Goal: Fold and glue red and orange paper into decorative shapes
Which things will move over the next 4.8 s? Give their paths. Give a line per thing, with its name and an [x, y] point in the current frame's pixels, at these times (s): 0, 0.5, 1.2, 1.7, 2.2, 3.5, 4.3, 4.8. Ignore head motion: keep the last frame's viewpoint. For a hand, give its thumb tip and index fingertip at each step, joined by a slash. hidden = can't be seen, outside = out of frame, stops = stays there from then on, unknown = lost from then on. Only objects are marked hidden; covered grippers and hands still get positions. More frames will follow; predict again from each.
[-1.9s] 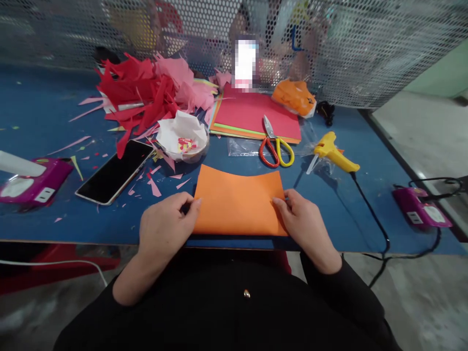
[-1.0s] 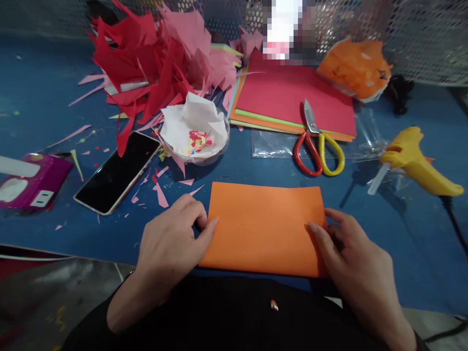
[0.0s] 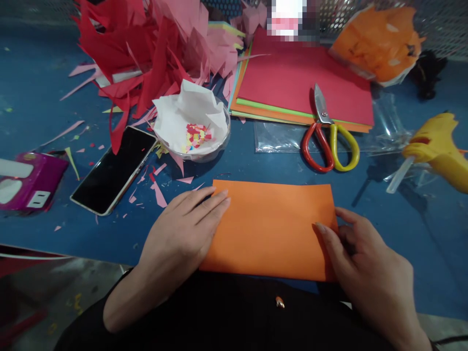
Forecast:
folded orange paper sheet: [271, 230] [268, 226] [276, 231] [280, 234] [284, 235] [264, 228] [271, 235] [255, 238]
left hand: [217, 217]/[229, 203] [251, 219]/[226, 212] [276, 210]/[300, 200] [273, 206]/[306, 203] [272, 206]/[310, 203] [279, 200]/[303, 200] [277, 203]/[303, 200] unknown
right hand: [318, 224]/[328, 211] [320, 220]/[323, 206] [320, 223]/[324, 199] [327, 234]/[323, 206] [318, 232]/[314, 198] [292, 287]/[297, 246] outside/[324, 274] [252, 302]/[252, 225]

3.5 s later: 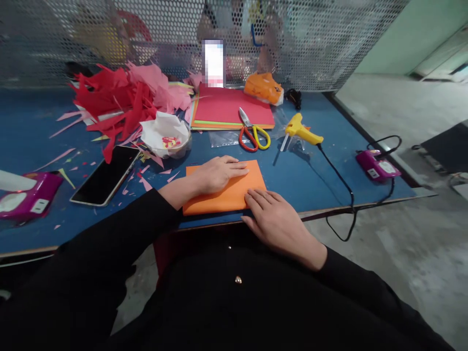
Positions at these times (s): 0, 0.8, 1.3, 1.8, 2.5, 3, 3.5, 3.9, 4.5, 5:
folded orange paper sheet: [225, 192] [227, 190] [215, 190] [229, 187] [232, 193] [233, 191] [224, 188] stops
right hand: [244, 214]/[245, 194] [264, 219]/[257, 198] [217, 221]/[215, 189] [201, 259]/[193, 209] [205, 265]/[203, 210] [205, 253]/[205, 210] [217, 222]/[227, 186] [227, 214]/[237, 185] [226, 212]/[236, 184] [250, 214]/[255, 185]

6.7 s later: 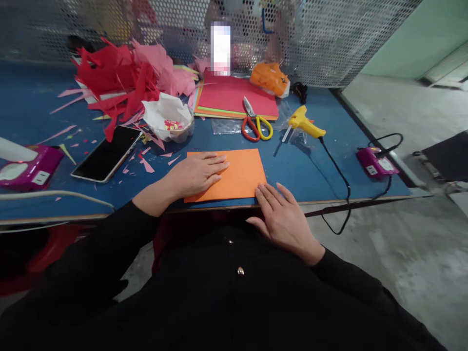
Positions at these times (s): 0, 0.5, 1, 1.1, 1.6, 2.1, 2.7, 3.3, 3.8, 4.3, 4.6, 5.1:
folded orange paper sheet: [227, 176] [227, 176] [232, 174] [232, 176] [222, 176] [224, 173] [224, 172] [225, 172] [227, 169] [230, 171] [231, 167] [226, 167]
left hand: [221, 175]/[229, 166] [224, 182]/[228, 164] [230, 173]/[230, 165] [230, 174]/[230, 162] [205, 182]/[195, 160] [235, 220]/[228, 183] [234, 222]/[228, 182] [228, 200]/[225, 179] [219, 193]/[223, 180] [217, 193]/[225, 182] [207, 182]/[220, 174] [199, 183]/[201, 167]
right hand: [248, 217]/[256, 190] [214, 194]/[231, 161] [221, 198]/[240, 164] [221, 198]/[240, 164] [229, 190]/[240, 164] [229, 187]/[239, 162] [232, 185]/[244, 158] [231, 201]/[226, 186] [231, 192]/[222, 183] [274, 184]/[263, 171] [267, 175]/[243, 169] [258, 178]/[243, 173]

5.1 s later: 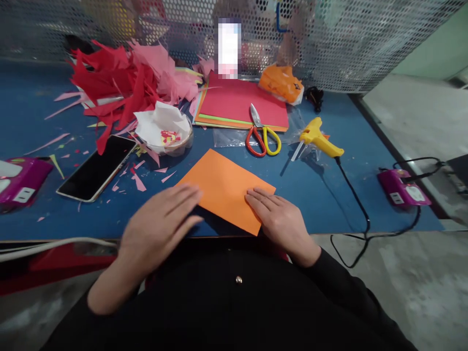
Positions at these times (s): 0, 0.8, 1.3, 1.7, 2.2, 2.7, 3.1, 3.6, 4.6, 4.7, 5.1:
folded orange paper sheet: [225, 189] [218, 173] [225, 170] [226, 172] [228, 173] [228, 174] [229, 173] [226, 172] [224, 171] stops
left hand: [193, 212]/[196, 192] [223, 181]/[212, 194] [225, 177]/[215, 188] [225, 168]/[220, 176] [222, 167]/[217, 173] [219, 169]/[214, 166] [226, 168]/[231, 170] [236, 179]/[234, 173] [254, 216]/[257, 187] stops
right hand: [261, 206]/[245, 196] [262, 189]/[260, 185] [265, 187]/[264, 190] [264, 185]/[266, 191] [265, 182]/[267, 190] [265, 182]/[268, 190] [264, 184]/[268, 190] [264, 185]/[268, 190] [277, 181]/[275, 186] [275, 183]/[274, 187] [272, 186]/[272, 189]

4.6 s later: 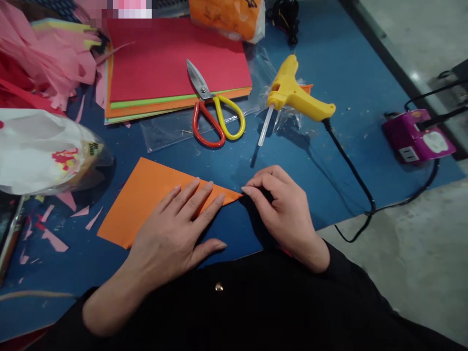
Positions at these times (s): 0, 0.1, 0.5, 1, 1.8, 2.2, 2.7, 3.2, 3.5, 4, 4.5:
folded orange paper sheet: [161, 198] [159, 197] [158, 198] [158, 199] [159, 201] [162, 201] [158, 202] [153, 200] [156, 198] [159, 210] [164, 209]
left hand: [225, 242]/[222, 197] [224, 242]/[222, 197] [226, 244]/[226, 198] [227, 242]/[227, 199] [227, 255]/[222, 201] [180, 278]/[166, 225] [187, 279]/[163, 223] [208, 267]/[189, 213] [210, 267]/[190, 212] [178, 291]/[156, 238] [177, 289]/[156, 239]
right hand: [245, 186]/[244, 193] [244, 188]/[243, 193] [241, 190]/[243, 195] [244, 226]/[231, 199] [234, 240]/[222, 207] [235, 239]/[224, 208] [227, 238]/[221, 208] [177, 251]/[174, 201] [164, 232]/[166, 180] [168, 252]/[168, 187] [184, 289]/[183, 215]

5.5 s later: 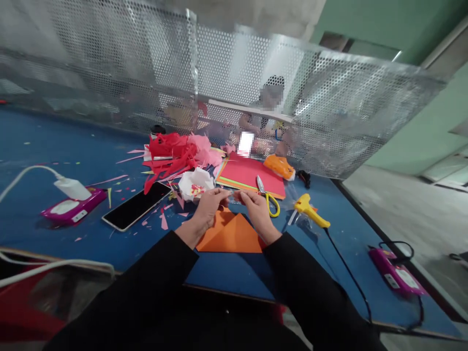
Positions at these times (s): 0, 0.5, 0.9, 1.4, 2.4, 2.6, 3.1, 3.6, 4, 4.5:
left hand: [231, 185]/[232, 189] [236, 193]/[235, 200] [233, 191]/[224, 201] [228, 183]/[222, 202] [244, 198]/[239, 210] [244, 194]/[238, 206] [245, 194]/[240, 205] [240, 199]/[238, 209] [243, 197]/[240, 205] [245, 198]/[239, 213]
right hand: [240, 190]/[232, 193] [239, 194]/[233, 200] [238, 195]/[232, 200] [240, 194]/[234, 198] [245, 194]/[239, 201] [247, 190]/[239, 198] [243, 194]/[242, 199] [239, 196]/[244, 203] [249, 188]/[247, 203] [239, 194]/[244, 210]

